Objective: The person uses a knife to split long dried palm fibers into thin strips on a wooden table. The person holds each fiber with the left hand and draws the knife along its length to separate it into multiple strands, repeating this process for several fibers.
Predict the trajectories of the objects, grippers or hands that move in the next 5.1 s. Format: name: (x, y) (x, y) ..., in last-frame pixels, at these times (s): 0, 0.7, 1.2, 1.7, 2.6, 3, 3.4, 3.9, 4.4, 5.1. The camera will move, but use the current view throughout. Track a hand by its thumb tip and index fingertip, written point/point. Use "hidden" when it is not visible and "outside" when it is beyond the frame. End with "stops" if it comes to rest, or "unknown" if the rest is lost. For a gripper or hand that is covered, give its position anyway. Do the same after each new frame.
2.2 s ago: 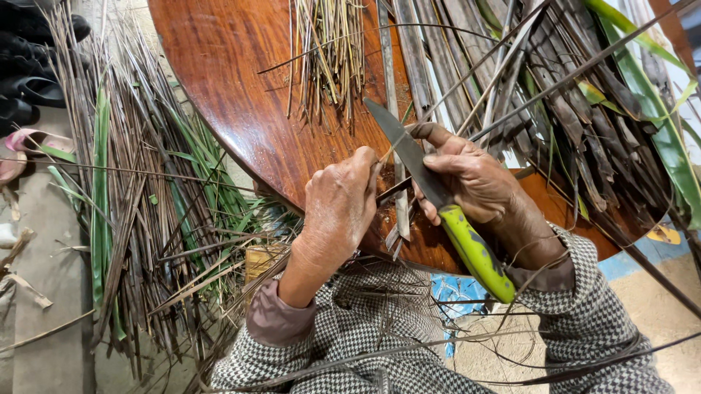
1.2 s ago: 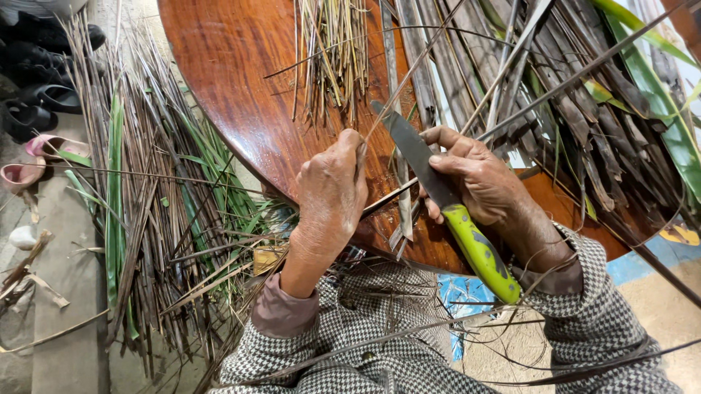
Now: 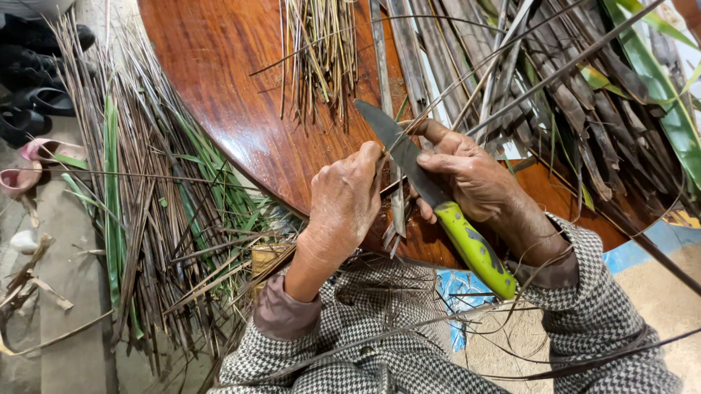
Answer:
knife with lime-green handle: (442, 205) (454, 191) (466, 176) (435, 200) (473, 166) (461, 173) (467, 168) stops
long thin dried palm fiber: (396, 140) (400, 136) (396, 146) (379, 151) (394, 137) (392, 139) (387, 137) (381, 141) (392, 138) (402, 133)
left hand: (375, 174)/(374, 167) (364, 183)/(361, 186) (326, 208)/(332, 216) (333, 189)/(337, 198) (307, 206)/(312, 222) (320, 208)/(320, 217) (303, 209)/(303, 217) (288, 216)/(293, 213) (294, 221)/(299, 218) (305, 212)/(310, 215)
right hand: (416, 160)/(397, 133) (427, 143)/(410, 128) (442, 128)/(429, 112) (405, 152)/(394, 134) (447, 119)/(433, 109) (439, 127)/(429, 109) (448, 121)/(438, 101) stops

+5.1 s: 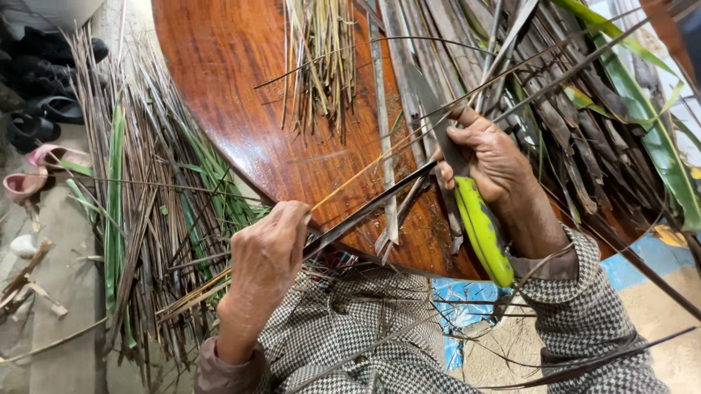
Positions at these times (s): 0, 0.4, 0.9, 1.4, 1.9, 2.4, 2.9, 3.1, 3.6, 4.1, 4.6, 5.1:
knife with lime-green handle: (462, 177) (455, 184) (465, 179) (469, 177) (465, 172) (458, 177) (494, 153) (489, 155) (472, 177) (466, 182) (474, 180) (493, 164)
long thin dried palm fiber: (400, 144) (411, 140) (422, 134) (415, 143) (411, 139) (420, 137) (431, 127) (432, 127) (425, 119) (425, 121) (422, 135) (412, 146)
left hand: (305, 218)/(310, 221) (319, 213)/(320, 210) (307, 224)/(306, 226) (291, 240)/(292, 239) (301, 216)/(296, 213) (388, 162)/(394, 160) (368, 173)/(374, 175) (373, 165)/(375, 169) (394, 136)/(394, 139) (404, 136)/(405, 138) (398, 152)/(400, 158) (341, 191)/(345, 192)
right hand: (446, 132)/(437, 116) (441, 135)/(436, 120) (449, 129)/(440, 116) (457, 126)/(449, 112) (457, 124)/(453, 113) (446, 126)/(440, 116) (484, 106)/(480, 99) (482, 106)/(477, 99) (458, 126)/(452, 105) (448, 135)/(439, 113) (455, 129)/(446, 114) (482, 118)/(474, 106)

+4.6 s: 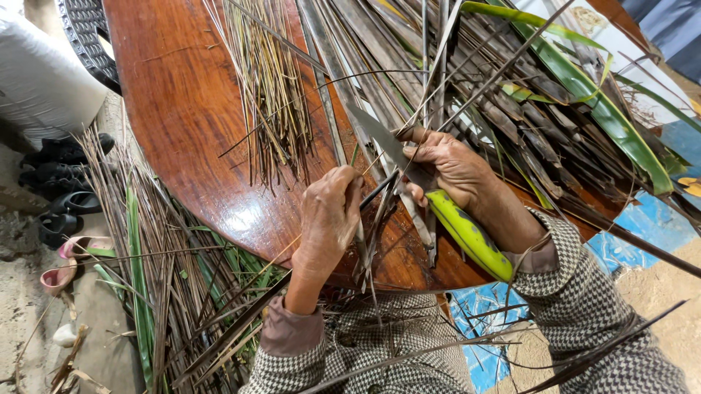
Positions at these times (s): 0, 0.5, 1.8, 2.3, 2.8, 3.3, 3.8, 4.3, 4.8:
knife with lime-green handle: (433, 192) (450, 172) (437, 177) (427, 181) (417, 186) stops
long thin dried palm fiber: (375, 162) (368, 174) (382, 148) (376, 148) (370, 144) stops
left hand: (357, 182)/(361, 187) (313, 230)/(317, 230) (366, 174)/(368, 176) (361, 172)/(364, 167) (357, 167)/(359, 165) (354, 171)/(356, 160) stops
right hand: (402, 150)/(391, 138) (427, 133)/(417, 124) (410, 138)/(403, 131) (403, 145)/(396, 136) (395, 152)/(385, 141) stops

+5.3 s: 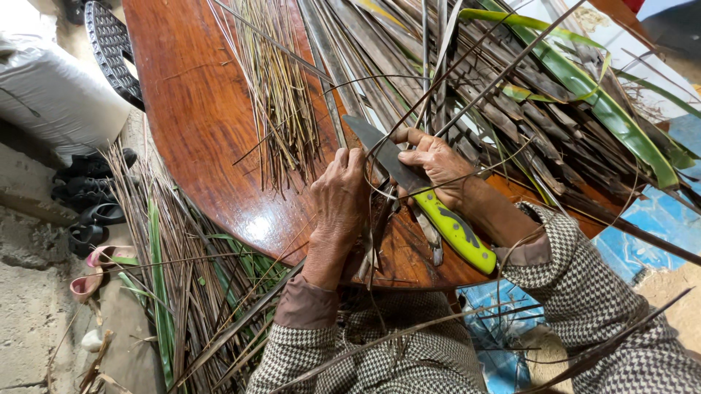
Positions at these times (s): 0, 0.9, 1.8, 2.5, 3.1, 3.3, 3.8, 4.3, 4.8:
long thin dried palm fiber: (373, 149) (373, 150) (373, 150) (373, 151) (371, 150) (372, 150) (373, 151) (346, 140) (328, 136)
left hand: (358, 178)/(361, 163) (361, 174)/(362, 165) (360, 175)/(362, 164) (361, 181)/(362, 167) (358, 176)/(361, 166) (361, 177)/(362, 168) (360, 174)/(364, 164) (335, 160)/(336, 158) (324, 155)/(319, 156)

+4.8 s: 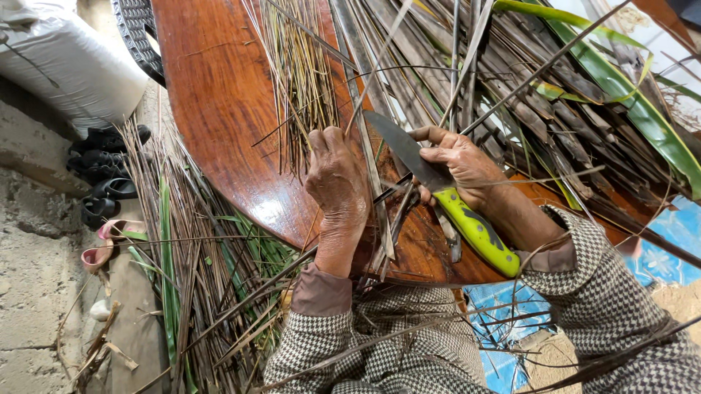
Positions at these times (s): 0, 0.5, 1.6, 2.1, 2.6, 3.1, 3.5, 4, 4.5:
knife with lime-green handle: (444, 190) (444, 192) (447, 187) (437, 172) (449, 155) (485, 126) (491, 121) (443, 172) (440, 177)
long thin dried palm fiber: (352, 124) (353, 126) (395, 142) (391, 129) (395, 130) (398, 143) (399, 140) (403, 134) (382, 146)
left hand: (346, 143)/(342, 144) (347, 150)/(343, 144) (388, 161)/(386, 161) (384, 158)/(388, 146) (376, 158)/(380, 156) (354, 186)/(356, 188) (346, 186)/(350, 189) (335, 132)/(340, 136) (349, 122)/(351, 124)
right hand: (421, 152)/(407, 137) (420, 152)/(406, 139) (423, 148)/(410, 130) (407, 137)/(394, 124) (422, 120)/(417, 119) (469, 89)/(465, 89) (474, 85)/(471, 85) (418, 134)/(412, 126) (411, 144)/(402, 138)

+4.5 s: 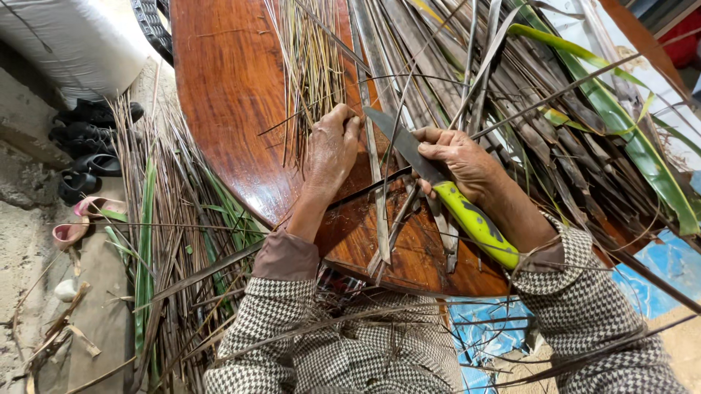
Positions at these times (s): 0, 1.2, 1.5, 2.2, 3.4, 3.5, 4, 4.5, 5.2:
knife with lime-green handle: (442, 184) (443, 189) (444, 188) (450, 184) (479, 159) (469, 165) (453, 180) stops
long thin dried palm fiber: (389, 148) (404, 155) (412, 156) (415, 160) (409, 138) (407, 143) (420, 134) (406, 115) (412, 121)
left hand: (359, 120)/(360, 123) (393, 144)/(398, 146) (398, 149)/(403, 153) (384, 160)/(389, 159) (342, 184)/(346, 183) (357, 178)/(362, 176) (403, 154)/(405, 153) (388, 130)/(393, 129) (398, 141)/(397, 136)
right hand: (418, 149)/(409, 142) (416, 153)/(400, 137) (418, 152)/(405, 140) (425, 147)/(410, 141) (466, 121)/(462, 117) (455, 126)/(450, 123) (428, 140)/(422, 136) (426, 145)/(416, 134) (427, 145)/(418, 132)

